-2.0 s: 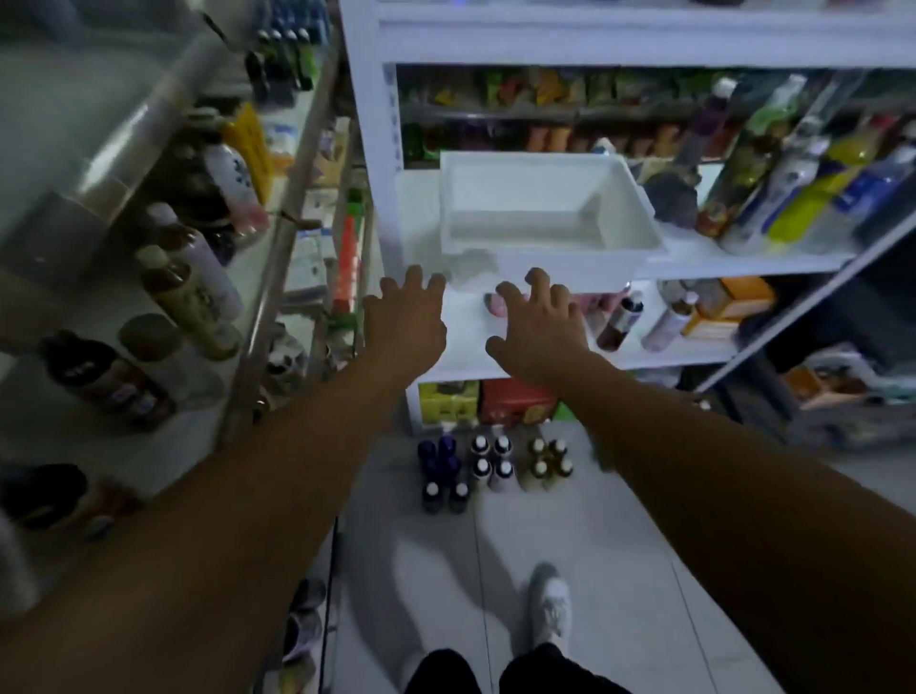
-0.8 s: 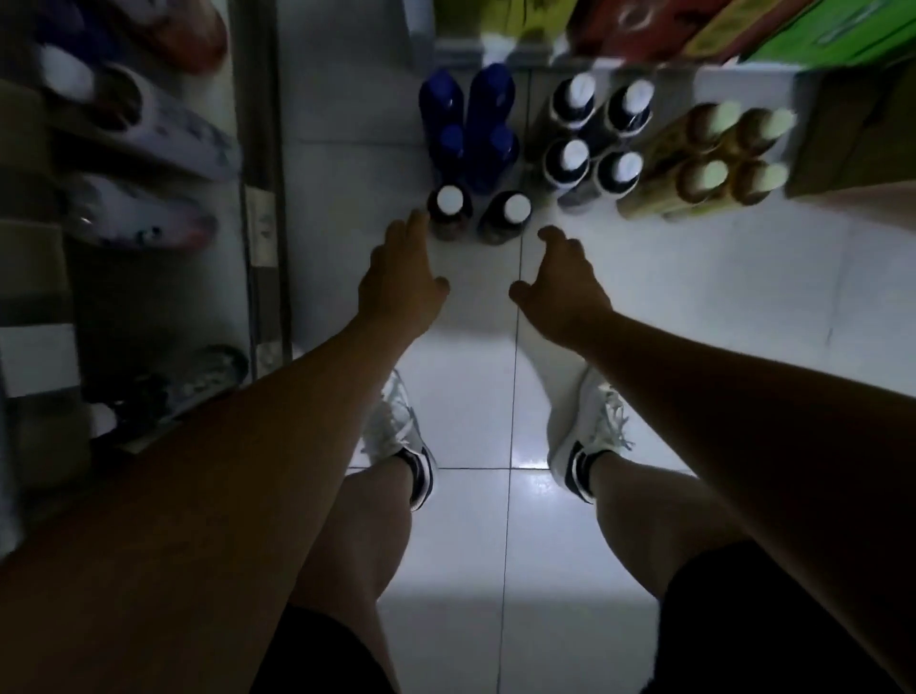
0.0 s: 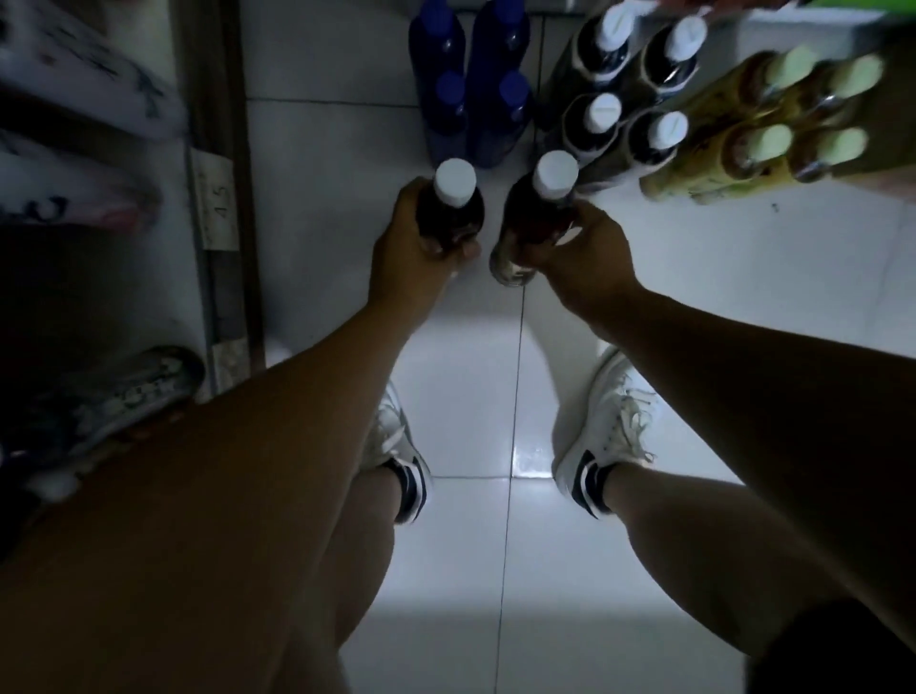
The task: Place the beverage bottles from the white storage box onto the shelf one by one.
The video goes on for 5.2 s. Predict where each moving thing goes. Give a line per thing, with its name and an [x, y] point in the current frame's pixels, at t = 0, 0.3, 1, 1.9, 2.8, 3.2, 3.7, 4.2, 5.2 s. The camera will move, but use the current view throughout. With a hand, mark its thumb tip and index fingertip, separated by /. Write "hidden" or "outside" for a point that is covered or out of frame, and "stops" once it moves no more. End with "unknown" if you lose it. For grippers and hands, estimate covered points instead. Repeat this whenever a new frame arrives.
left hand: [474, 250]/[431, 185] [504, 356]/[429, 266] unknown
right hand: [514, 253]/[537, 229] [595, 432]/[602, 373] unknown

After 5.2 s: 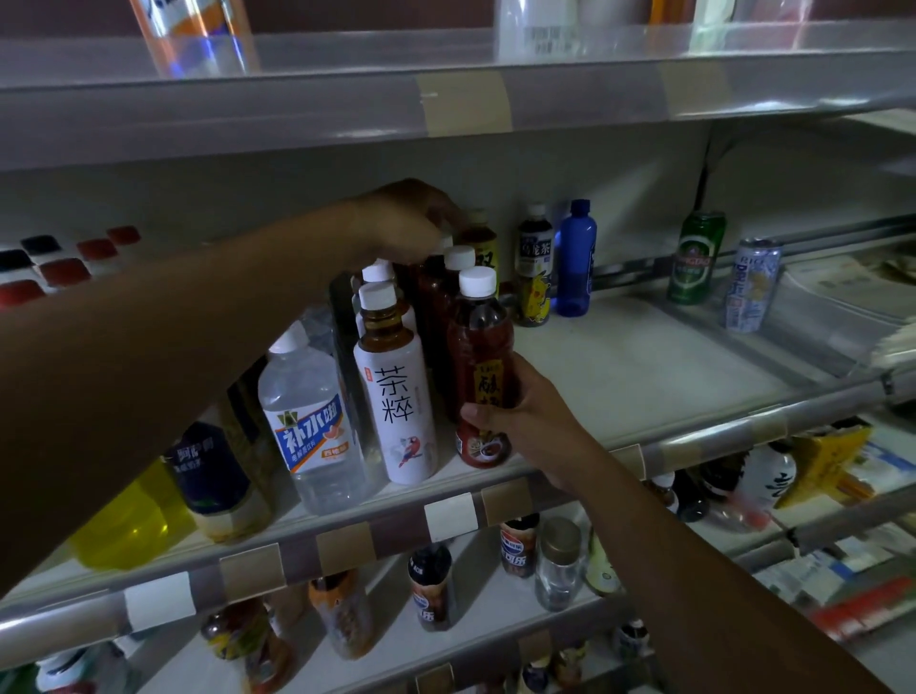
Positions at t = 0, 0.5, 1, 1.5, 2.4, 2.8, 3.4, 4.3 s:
dark red plum drink bottle: [481, 369] [478, 371] [456, 350] hidden hidden hidden hidden hidden
left hand: [423, 244]/[460, 221] [422, 258]/[452, 231] [631, 404]/[669, 331] outside outside outside outside outside
right hand: [463, 415]/[475, 360] [468, 397]/[495, 335] [640, 506]/[701, 441] outside outside outside outside outside

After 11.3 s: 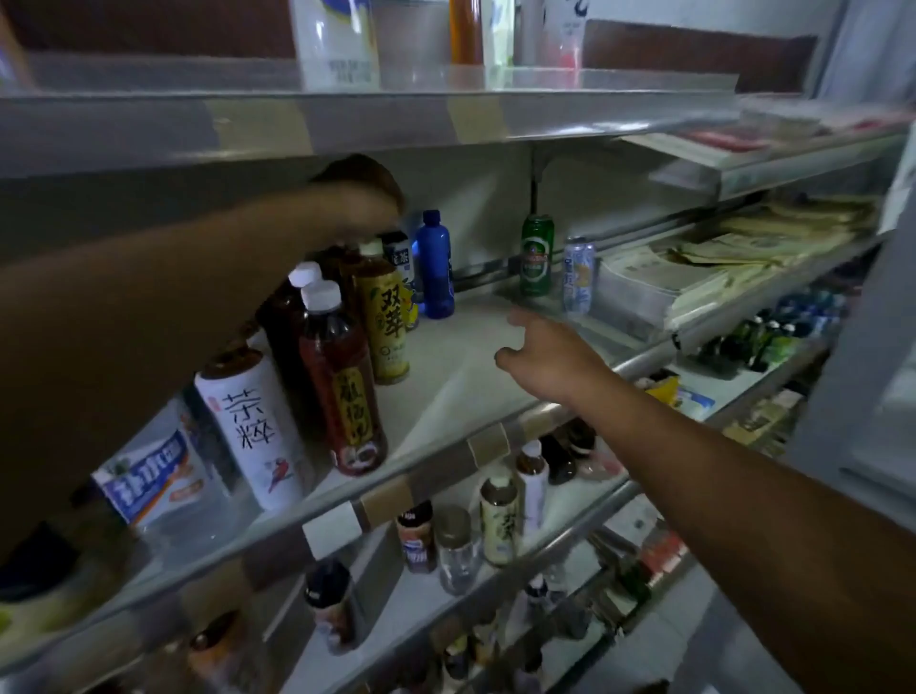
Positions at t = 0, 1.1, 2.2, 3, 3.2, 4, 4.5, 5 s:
left hand: [399, 211]/[401, 219] outside outside outside outside outside outside outside
right hand: [496, 349]/[507, 308] outside outside outside outside outside outside unknown

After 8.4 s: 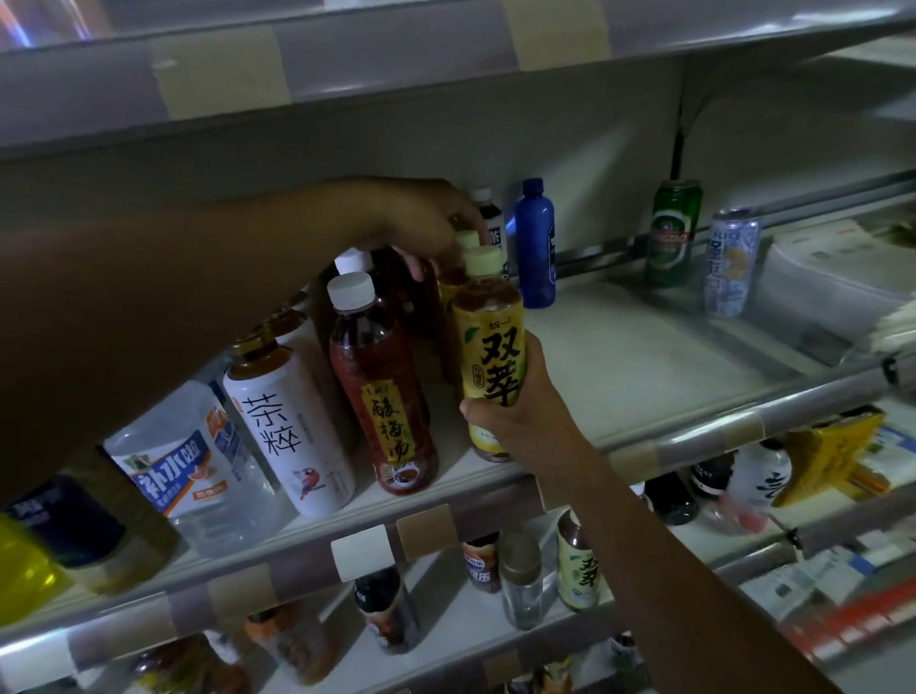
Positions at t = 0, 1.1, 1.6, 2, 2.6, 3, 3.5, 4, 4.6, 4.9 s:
yellow-label tea bottle: [452, 293] [422, 307] hidden hidden hidden hidden hidden hidden hidden hidden
yellow-label tea bottle: [490, 355] [458, 326] hidden hidden hidden hidden hidden hidden hidden hidden
left hand: [457, 266]/[487, 248] [570, 415]/[587, 351] outside outside outside outside outside outside outside outside
right hand: [462, 409]/[492, 331] [646, 641]/[693, 518] outside outside outside outside outside outside outside outside

